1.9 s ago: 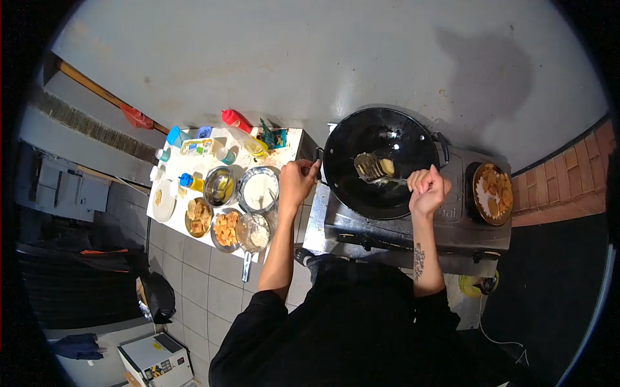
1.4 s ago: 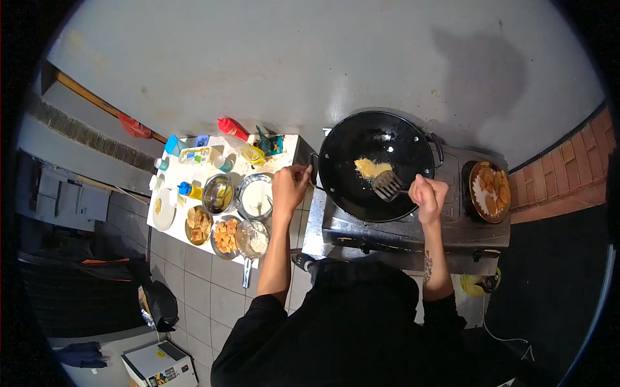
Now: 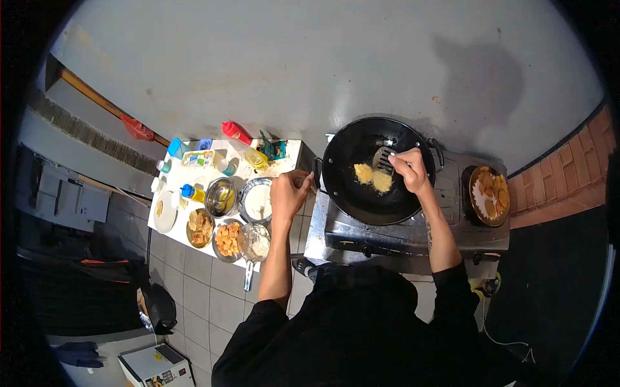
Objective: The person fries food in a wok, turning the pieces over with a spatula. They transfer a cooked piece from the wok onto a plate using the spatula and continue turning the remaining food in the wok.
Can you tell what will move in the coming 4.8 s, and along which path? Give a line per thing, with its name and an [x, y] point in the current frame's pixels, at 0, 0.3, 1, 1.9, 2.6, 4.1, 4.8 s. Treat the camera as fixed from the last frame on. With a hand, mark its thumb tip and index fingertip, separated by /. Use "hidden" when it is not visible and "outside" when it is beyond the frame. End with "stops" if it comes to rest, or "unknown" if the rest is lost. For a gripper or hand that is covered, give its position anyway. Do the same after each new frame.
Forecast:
slotted metal spatula: [386, 160] [385, 168] [386, 176] [379, 179] [375, 168] [386, 167] [406, 171]
irregular golden fritter: [363, 173] [364, 176] [360, 178] [349, 179] [348, 165] [365, 165] [365, 165]
right hand: [392, 160]/[399, 171] [389, 163]/[400, 175] [396, 162]/[408, 178] [405, 155]/[414, 176] [416, 143]/[423, 168] [413, 151]/[417, 172] [414, 170]/[428, 183]

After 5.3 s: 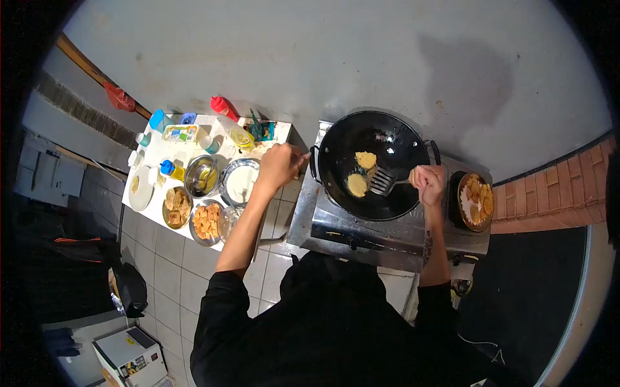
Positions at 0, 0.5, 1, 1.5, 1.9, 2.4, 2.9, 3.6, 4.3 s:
slotted metal spatula: [389, 182] [387, 174] [380, 164] [379, 187] [388, 193] [389, 191] [387, 186] [396, 186] [388, 189]
round pale fritter: [356, 185] [353, 174] [360, 172] [364, 176] [372, 181] [372, 177] [374, 172] [378, 174] [374, 178]
left hand: [308, 157]/[300, 157] [307, 152]/[298, 154] [297, 147]/[289, 148] [301, 153]/[293, 156] [308, 157]/[300, 158] [311, 159]/[305, 161] stops
right hand: [421, 166]/[427, 185] [430, 169]/[429, 189] [417, 154]/[417, 176] [417, 170]/[414, 193] [425, 172]/[423, 195] [423, 168]/[422, 190] [414, 168]/[415, 190] [441, 170]/[436, 193] [422, 174]/[422, 195]

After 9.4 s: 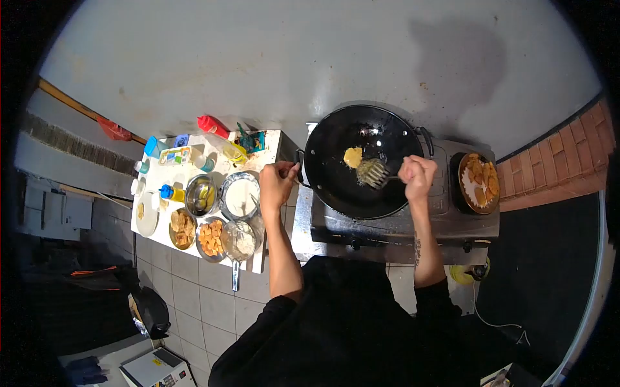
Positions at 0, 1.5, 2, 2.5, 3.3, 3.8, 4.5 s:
slotted metal spatula: [380, 175] [384, 185] [379, 180] [395, 177] [402, 172] [376, 172] [370, 168]
irregular golden fritter: [353, 157] [353, 157] [353, 157] [353, 157] [353, 157] [335, 156] hidden
round pale fritter: [366, 170] [374, 185] [371, 173] [374, 176] [372, 174] [344, 179] [338, 180]
right hand: [406, 160]/[412, 179] [400, 166]/[399, 181] [393, 165]/[398, 184] [423, 177]/[427, 196] [402, 143]/[412, 162] [402, 147]/[414, 156] [411, 140]/[424, 153]

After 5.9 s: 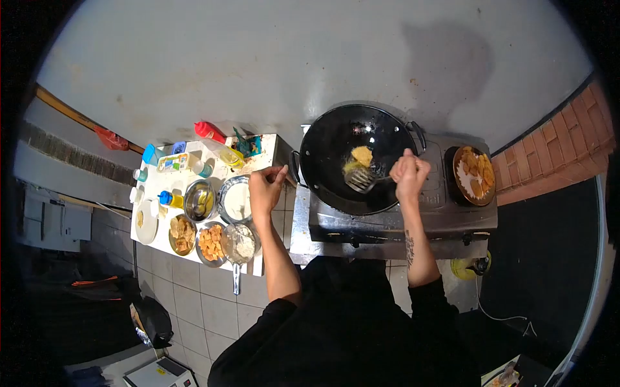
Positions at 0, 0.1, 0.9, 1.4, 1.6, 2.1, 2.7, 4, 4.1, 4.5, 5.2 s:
slotted metal spatula: [367, 180] [363, 181] [396, 156] [377, 166] [373, 170] [367, 165] [379, 166] [376, 171] [380, 173] [389, 163] [390, 167]
round pale fritter: [353, 170] [348, 171] [353, 172] [342, 173] [337, 175] [332, 171] [351, 169] [360, 162] [361, 165] [373, 155] [375, 159]
right hand: [410, 149]/[408, 174] [402, 149]/[402, 175] [417, 143]/[422, 166] [404, 149]/[406, 170] [415, 148]/[415, 171] [420, 151]/[417, 177] [417, 138]/[414, 165] [402, 138]/[407, 162] [404, 139]/[410, 162] [405, 131]/[411, 154] [408, 139]/[410, 163]

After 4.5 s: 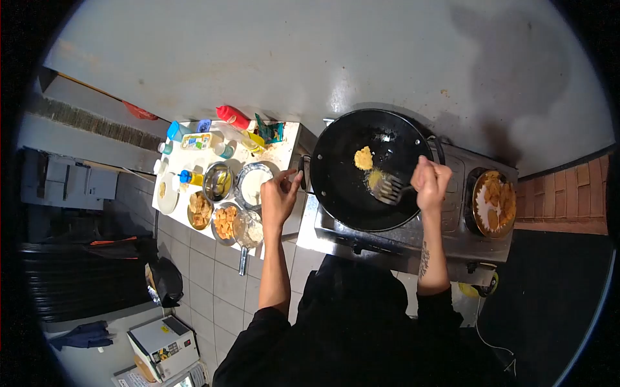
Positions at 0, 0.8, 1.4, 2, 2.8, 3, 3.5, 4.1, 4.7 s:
slotted metal spatula: [395, 190] [396, 195] [378, 196] [383, 203] [387, 198] [379, 196] [387, 183] [385, 181] [376, 180]
irregular golden fritter: [363, 158] [363, 158] [363, 158] [363, 158] [363, 158] [363, 158] [363, 158] [363, 158] [362, 172]
round pale fritter: [378, 181] [379, 186] [362, 183] [362, 195] [365, 193] [356, 189] [362, 178] [355, 182] [348, 187]
left hand: [301, 174]/[294, 172] [301, 179]/[294, 180] [293, 182]/[289, 186] [291, 182]/[287, 186] [297, 180]/[293, 182] [299, 180]/[294, 182] [299, 184]/[295, 182] [290, 184]/[286, 182] [282, 183]/[279, 180]
right hand: [420, 157]/[421, 184] [421, 168]/[419, 193] [409, 172]/[408, 199] [425, 171]/[422, 198] [421, 167]/[423, 193] [415, 164]/[418, 190] [409, 169]/[418, 191] [419, 165]/[420, 191] [383, 179]/[391, 193]

